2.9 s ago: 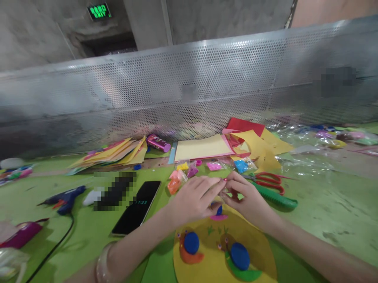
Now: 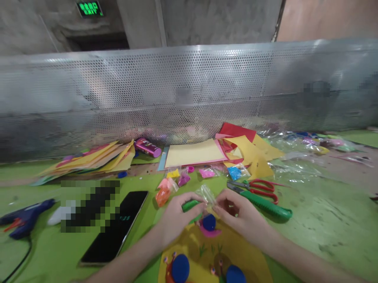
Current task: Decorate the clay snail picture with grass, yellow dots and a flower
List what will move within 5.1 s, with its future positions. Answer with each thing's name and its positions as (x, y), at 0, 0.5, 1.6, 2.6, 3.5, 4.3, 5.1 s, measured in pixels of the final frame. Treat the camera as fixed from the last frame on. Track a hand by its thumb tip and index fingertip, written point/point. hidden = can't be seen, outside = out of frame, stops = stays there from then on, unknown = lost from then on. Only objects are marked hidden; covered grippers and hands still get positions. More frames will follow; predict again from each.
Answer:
bag of green clay: (194, 204) (196, 206) (198, 206) (201, 210) (204, 199) (213, 189) (213, 189)
bag of purple clay: (184, 179) (184, 179) (184, 179) (184, 179) hidden (192, 183) (220, 174)
left hand: (206, 204)/(207, 205) (207, 207)/(209, 205) (208, 207)/(210, 207) (210, 210)/(212, 212) (193, 183)/(195, 181) (186, 184)/(190, 180) (172, 170)/(169, 165)
right hand: (215, 206)/(219, 213) (213, 201)/(213, 203) (214, 197)/(213, 198) (216, 196)/(215, 201) (221, 193)/(222, 199) (228, 173)/(226, 169) (227, 174)/(227, 171)

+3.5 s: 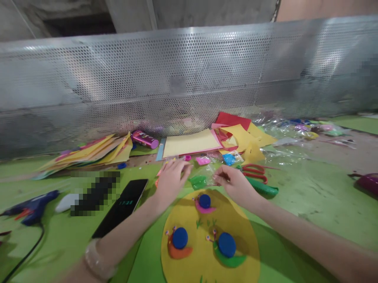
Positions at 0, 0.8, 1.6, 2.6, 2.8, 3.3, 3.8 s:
bag of green clay: (200, 182) (208, 174) stops
bag of purple clay: hidden (189, 168) (215, 160) (218, 165) stops
small bag of yellow clay: (171, 162) (171, 162) (169, 163) (197, 181) (201, 176) (198, 188) (195, 198)
left hand: (190, 168)/(192, 167) (183, 169)/(187, 165) (169, 159)/(167, 154) (196, 186)/(204, 165) (204, 186)/(201, 183) (207, 193)/(204, 207) (201, 192)/(205, 196)
right hand: (215, 176)/(216, 181) (222, 158)/(221, 155) (221, 160)/(222, 157) (215, 172)/(213, 180) (214, 181)/(211, 184) (220, 182)/(222, 188) (212, 192)/(211, 195)

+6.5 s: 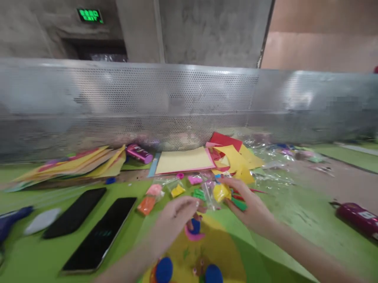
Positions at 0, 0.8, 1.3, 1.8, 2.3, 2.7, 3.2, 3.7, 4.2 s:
fuller bag of yellow clay: (221, 193) (198, 195) (187, 213) (190, 205) (193, 209) (193, 212) (191, 214) (189, 215) (188, 212)
left hand: (198, 197)/(205, 201) (193, 206)/(197, 215) (197, 212)/(194, 223) (201, 219)/(198, 234) (195, 208)/(195, 201) (197, 209)/(194, 206) (198, 207)/(196, 207) (200, 212)/(196, 209) (197, 206)/(193, 207)
right hand: (229, 198)/(219, 182) (207, 207)/(200, 190) (204, 210)/(199, 223) (212, 207)/(210, 215) (209, 199)/(209, 204) (206, 208)/(202, 210) (207, 207)/(202, 216) (211, 206)/(198, 214) (213, 201)/(201, 209)

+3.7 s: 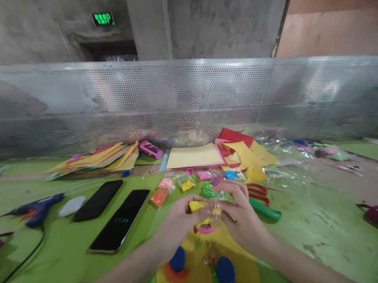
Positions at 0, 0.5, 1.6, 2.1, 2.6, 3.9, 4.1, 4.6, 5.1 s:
fuller bag of yellow clay: (201, 208) (200, 205) (197, 205) (196, 203) (197, 205) (184, 187) (176, 188) stops
strip of yellow clay: hidden (223, 206) (223, 202) (218, 199) (216, 201) (216, 192) (210, 209) (205, 225) (204, 220)
left hand: (212, 206)/(207, 204) (208, 200)/(205, 201) (213, 219)/(207, 192) (209, 213)/(204, 191) (212, 216)/(205, 192) (191, 185)/(193, 177) (206, 198)/(215, 203) (214, 212)/(218, 215) (210, 206)/(215, 211)
right hand: (223, 201)/(210, 209) (225, 197)/(213, 203) (215, 205)/(209, 205) (217, 201)/(210, 197) (217, 202)/(212, 199) (220, 195)/(213, 187) (217, 207)/(211, 205) (218, 212)/(209, 219) (217, 214)/(204, 205)

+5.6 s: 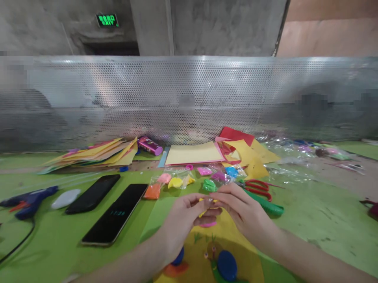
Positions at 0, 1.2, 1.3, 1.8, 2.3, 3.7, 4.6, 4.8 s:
strip of yellow clay: (204, 208) (201, 206) (201, 206) (205, 203) (209, 200) (199, 199) (206, 204) (207, 206)
left hand: (213, 197)/(216, 202) (206, 191)/(209, 198) (207, 192)/(210, 200) (209, 192)/(208, 200) (211, 197)/(210, 205) (203, 195)/(204, 200) (208, 200)/(207, 203) (210, 202)/(209, 205)
right hand: (224, 200)/(210, 198) (221, 191)/(219, 197) (220, 192)/(218, 196) (237, 202)/(236, 209) (239, 206)/(232, 212) (234, 222)/(233, 226) (239, 223)/(236, 226) (237, 230)/(238, 231)

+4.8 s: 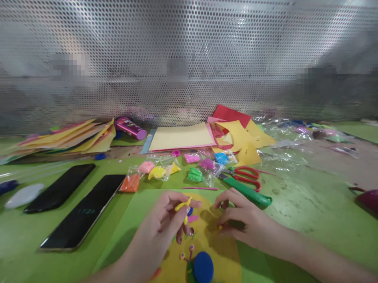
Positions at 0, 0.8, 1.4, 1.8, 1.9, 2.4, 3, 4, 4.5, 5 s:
strip of yellow clay: (184, 208) (194, 215) (202, 230) (202, 237) (202, 237) (204, 235) (202, 237) (202, 235) (204, 237) (204, 238)
left hand: (188, 204)/(188, 206) (197, 215)/(196, 211) (207, 226)/(203, 222) (209, 225)/(201, 222) (209, 227)/(201, 220) (210, 226)/(204, 219) (209, 232)/(202, 213) (208, 228)/(200, 211) (209, 227)/(202, 213) (210, 229)/(203, 215)
right hand: (220, 227)/(220, 228) (222, 222)/(210, 216) (217, 231)/(202, 223) (213, 240)/(199, 229) (214, 239)/(201, 233) (220, 232)/(202, 225) (212, 250)/(207, 236) (219, 237)/(211, 238) (223, 236)/(207, 232) (222, 238)/(210, 241)

